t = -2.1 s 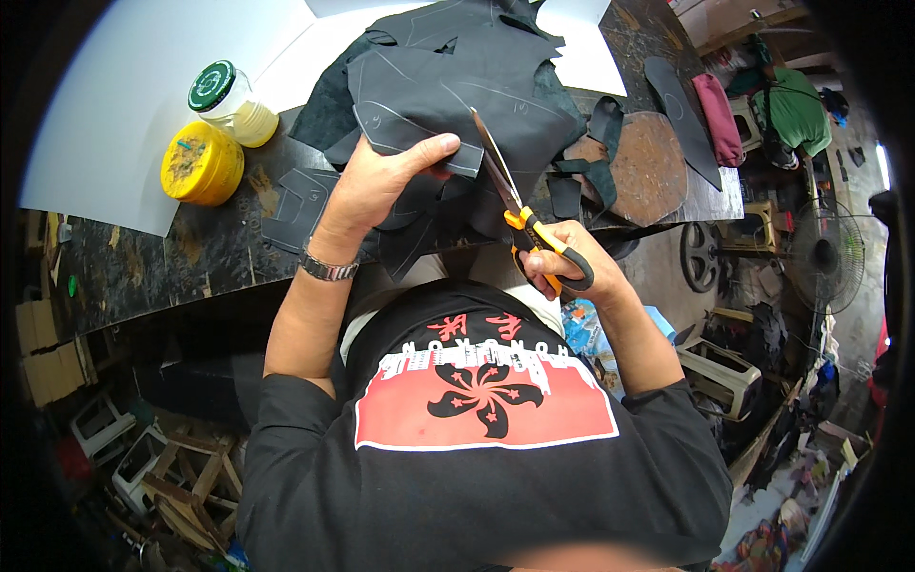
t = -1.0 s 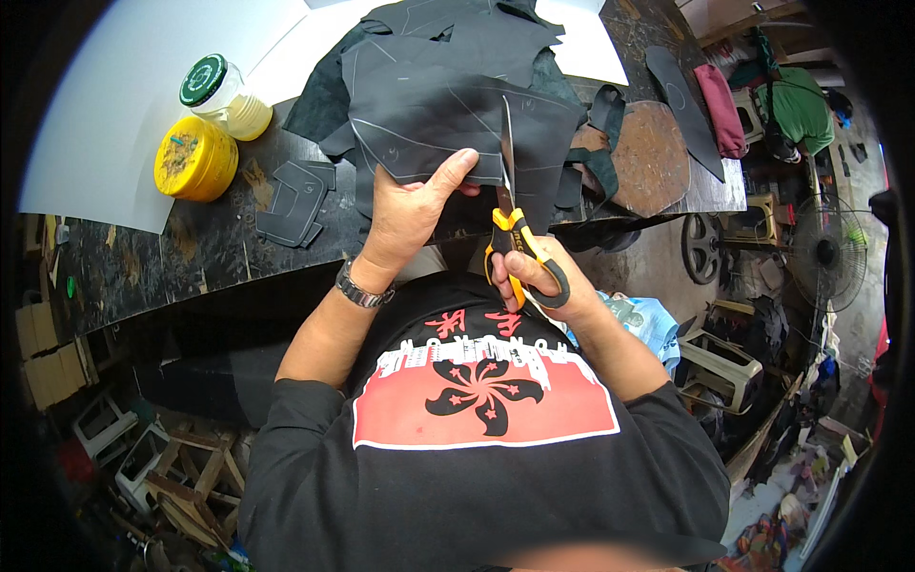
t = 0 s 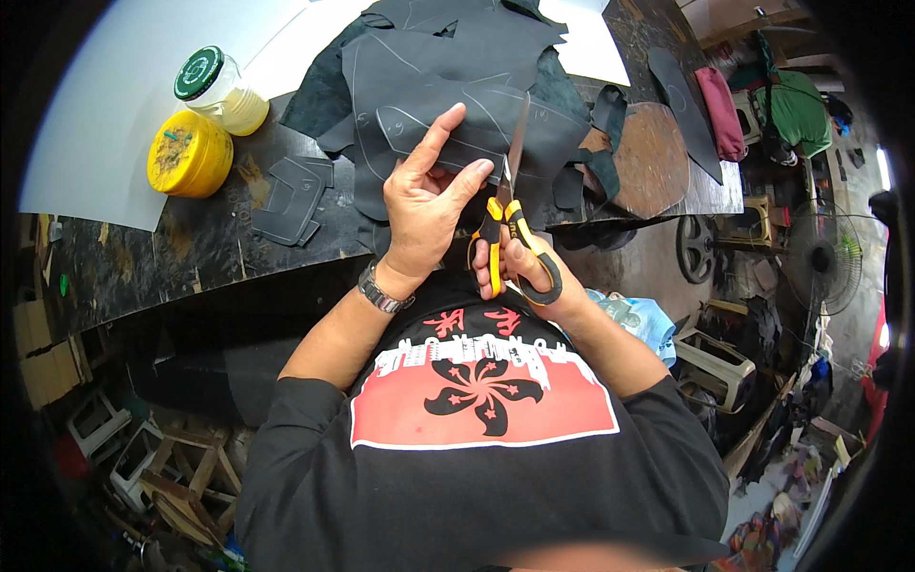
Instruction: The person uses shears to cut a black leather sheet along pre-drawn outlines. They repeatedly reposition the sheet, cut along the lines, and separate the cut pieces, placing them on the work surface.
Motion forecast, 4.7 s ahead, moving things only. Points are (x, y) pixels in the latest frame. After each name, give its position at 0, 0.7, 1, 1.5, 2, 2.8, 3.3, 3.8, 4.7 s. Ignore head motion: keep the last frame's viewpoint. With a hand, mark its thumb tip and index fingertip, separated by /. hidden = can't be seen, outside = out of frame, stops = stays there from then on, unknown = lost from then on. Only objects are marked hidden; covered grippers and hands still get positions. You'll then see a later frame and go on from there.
yellow and black shears: (505, 203) (520, 211) (525, 211) (524, 206) (534, 210) (518, 207) (509, 209) (495, 203) (473, 203)
left hand: (487, 168)/(463, 109) (478, 158)/(452, 93) (477, 166)/(448, 94) (476, 163)/(440, 84) (473, 171)/(441, 82) (468, 176)/(440, 84) (452, 152)/(424, 71) (448, 155)/(421, 76) (430, 156)/(401, 79)
right hand: (509, 238)/(484, 261) (522, 253)/(527, 275) (539, 251)/(545, 268) (535, 247)/(547, 259) (546, 255)/(568, 258) (530, 254)/(551, 257) (517, 254)/(537, 263) (500, 251)/(526, 260) (467, 241)/(490, 258)

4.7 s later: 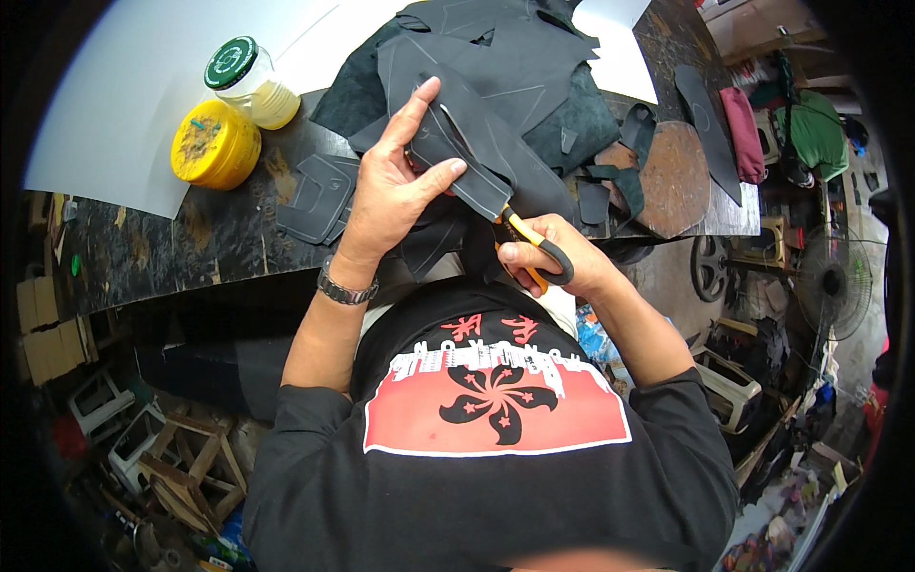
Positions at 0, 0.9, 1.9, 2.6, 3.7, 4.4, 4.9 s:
yellow and black shears: (508, 216) (491, 214) (473, 175) (558, 103) (659, 138) stops
large marked black leather sheet: (493, 93) (489, 93) (481, 73) (485, 114) stops
curved pointed leather piece: (453, 154) (441, 160) (422, 134) (336, 146) (446, 204) (505, 169) (544, 159)
U-shaped leather piece: hidden hidden hidden hidden (344, 177) (344, 177) (337, 207)
left hand: (464, 164)/(438, 84) (439, 162)/(410, 106) (421, 139)/(385, 79) (337, 148)/(289, 114) (433, 208)/(428, 167) (322, 179)/(320, 159) (298, 154)/(297, 145)
right hand: (495, 251)/(516, 269) (463, 236)/(487, 257) (440, 198)/(474, 212) (537, 153)/(557, 158) (468, 213)/(469, 195) (516, 193)/(511, 155) (549, 176)/(552, 147)

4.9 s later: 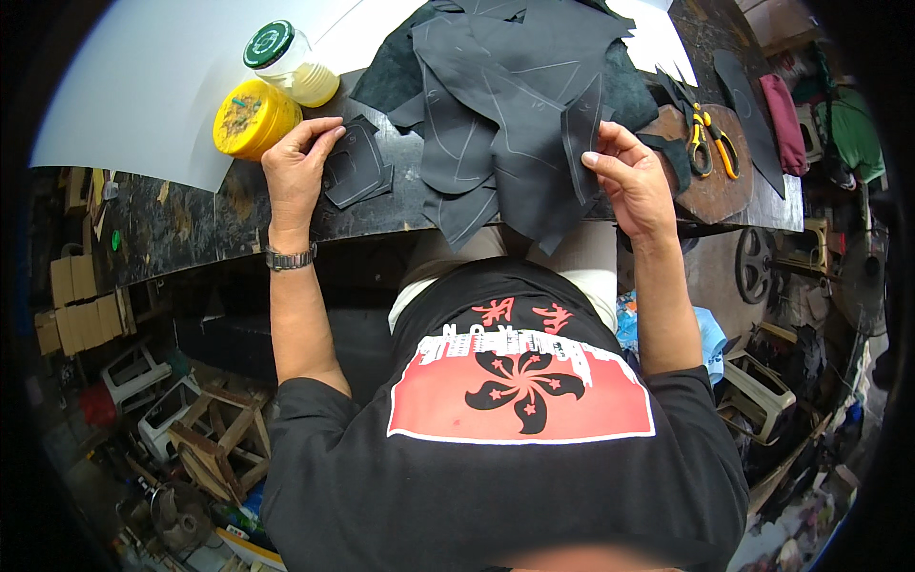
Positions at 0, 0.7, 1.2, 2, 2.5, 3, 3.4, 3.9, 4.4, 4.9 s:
curved pointed leather piece: (582, 136) (583, 136) (625, 134) (579, 118) (398, 134) (406, 134) (392, 143) (373, 166) (372, 168) (382, 162)
U-shaped leather piece: (352, 163) (340, 161) (342, 167) (435, 136) (441, 156) (441, 129) (438, 134) (442, 138) stops
U-shaped leather piece: (376, 179) (319, 158) stops
left hand: (339, 130)/(338, 122) (315, 140)/(310, 117) (332, 157)/(319, 130) (407, 136)/(389, 97) (423, 160)/(393, 101) (409, 141)/(405, 109) (385, 148)/(385, 126) (376, 170)/(356, 140) (391, 172)/(354, 131) (404, 165)/(353, 123)
right hand: (586, 153)/(589, 125) (590, 162)/(591, 124) (624, 155)/(630, 125) (590, 143)/(595, 101) (450, 142)/(426, 104) (463, 132)/(454, 96) (456, 133)/(458, 121) (461, 131)/(461, 115) (459, 142)/(461, 116) (459, 144)/(461, 114)

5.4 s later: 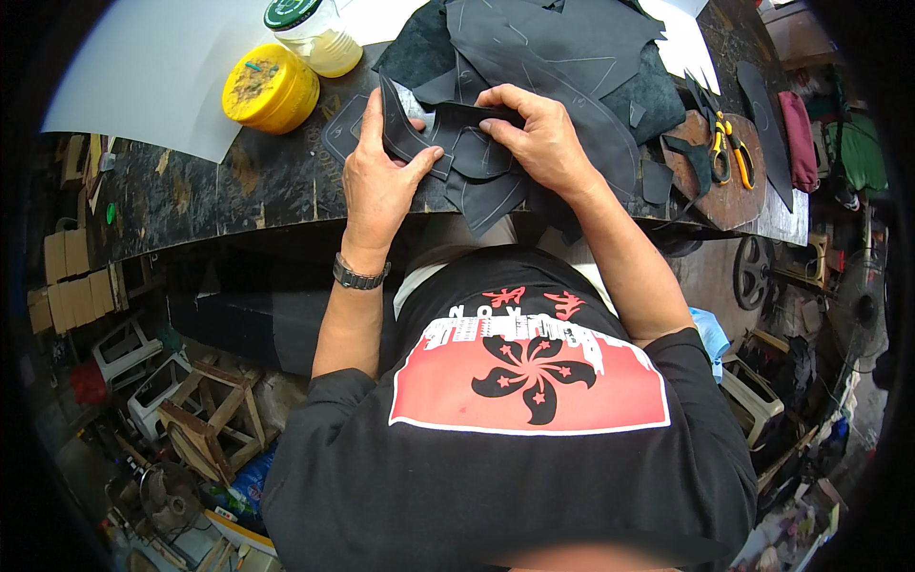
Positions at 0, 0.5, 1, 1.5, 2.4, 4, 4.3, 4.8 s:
large marked black leather sheet: (555, 71) (555, 71) (555, 71) (555, 71) (555, 71) (555, 71) (555, 71) (559, 110)
curved pointed leather piece: (405, 140) (363, 157) (331, 174) (328, 185) (333, 186) (323, 196) (322, 190) (331, 189)
U-shaped leather piece: (469, 124) (435, 120) (379, 129) stops
left hand: (438, 149)/(380, 89) (398, 155)/(347, 99) (352, 170)/(295, 121) (347, 177)/(293, 134) (350, 180)/(285, 135) (392, 237)/(373, 178) (405, 217)/(389, 173) (545, 185)/(539, 124)
right hand: (486, 124)/(484, 101) (446, 121)/(442, 102) (400, 196)/(385, 181) (406, 200)/(391, 180) (398, 212)/(377, 180) (402, 225)/(392, 197) (508, 189)/(503, 159) (604, 154)/(625, 136)

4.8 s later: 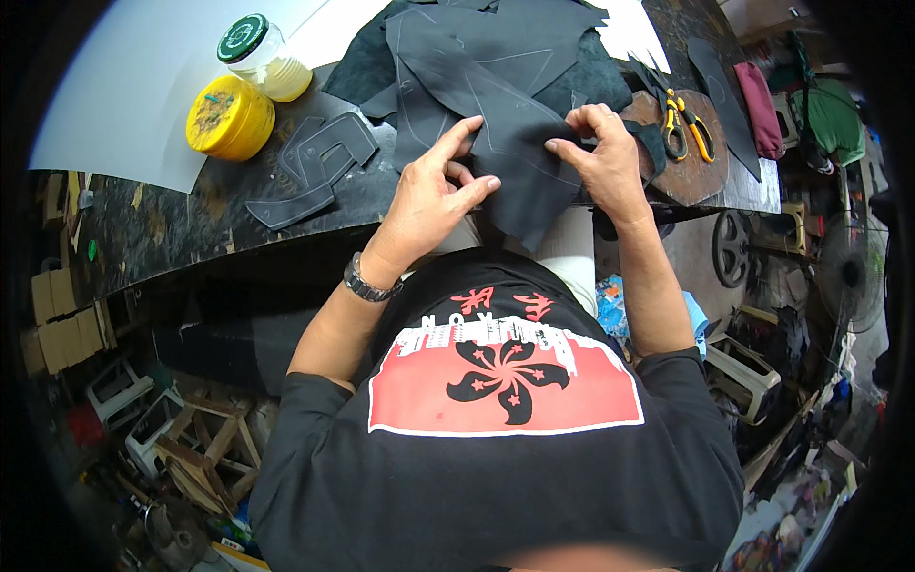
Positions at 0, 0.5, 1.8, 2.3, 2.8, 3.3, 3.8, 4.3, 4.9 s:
large marked black leather sheet: (500, 107) (520, 111) (493, 105) (499, 117) (498, 121) (497, 122) (497, 122) (497, 123) (494, 111)
left hand: (493, 182)/(482, 124) (487, 130)/(451, 52) (520, 190)/(515, 155) (517, 207)/(518, 190) (519, 211)/(524, 204) (518, 212)/(522, 197) (520, 217)/(521, 196) (519, 217)/(520, 198) (532, 291)/(545, 251)
right hand: (553, 145)/(572, 125) (573, 120)/(556, 104) (568, 106)/(561, 70) (556, 156)/(546, 95) (551, 159)/(542, 99) (549, 157)/(541, 99) (547, 154)/(542, 100) (545, 155)/(540, 100) (556, 129)/(506, 84)

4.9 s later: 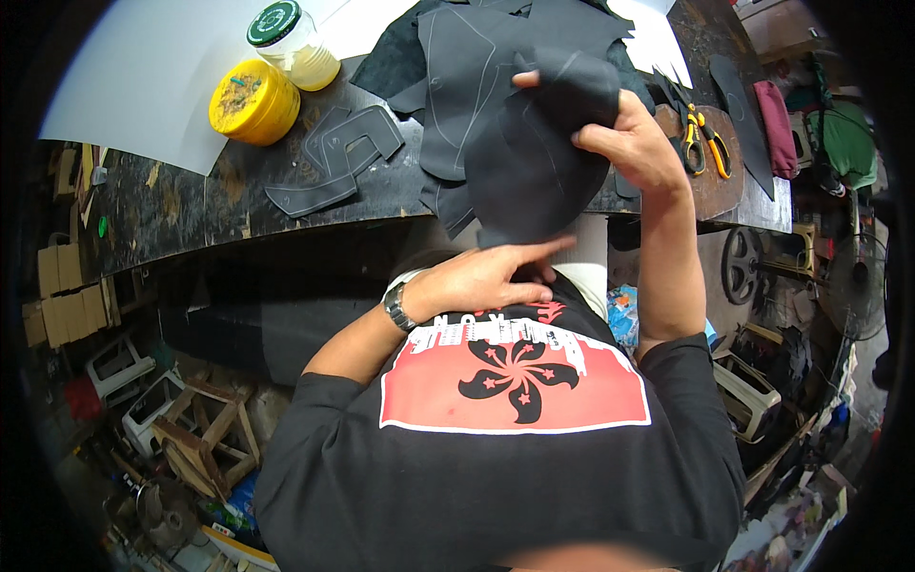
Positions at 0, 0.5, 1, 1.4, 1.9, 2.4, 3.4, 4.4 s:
large marked black leather sheet: (522, 114) (521, 101) (520, 104) (518, 107) (517, 109) (517, 110) (536, 87) (543, 79)
left hand: (547, 295)/(562, 256) (512, 192)/(523, 173) (532, 175)/(539, 155) (530, 179)/(540, 159) (531, 181)/(539, 164) (517, 177)/(526, 161) (577, 248)/(591, 233) (569, 117)/(544, 114)
right hand: (581, 136)/(536, 89) (560, 111)/(549, 64) (566, 118)/(560, 70) (562, 123)/(555, 70) (560, 126)/(554, 75) (561, 128)/(553, 76) (588, 107)/(599, 54) (686, 157)/(698, 153)

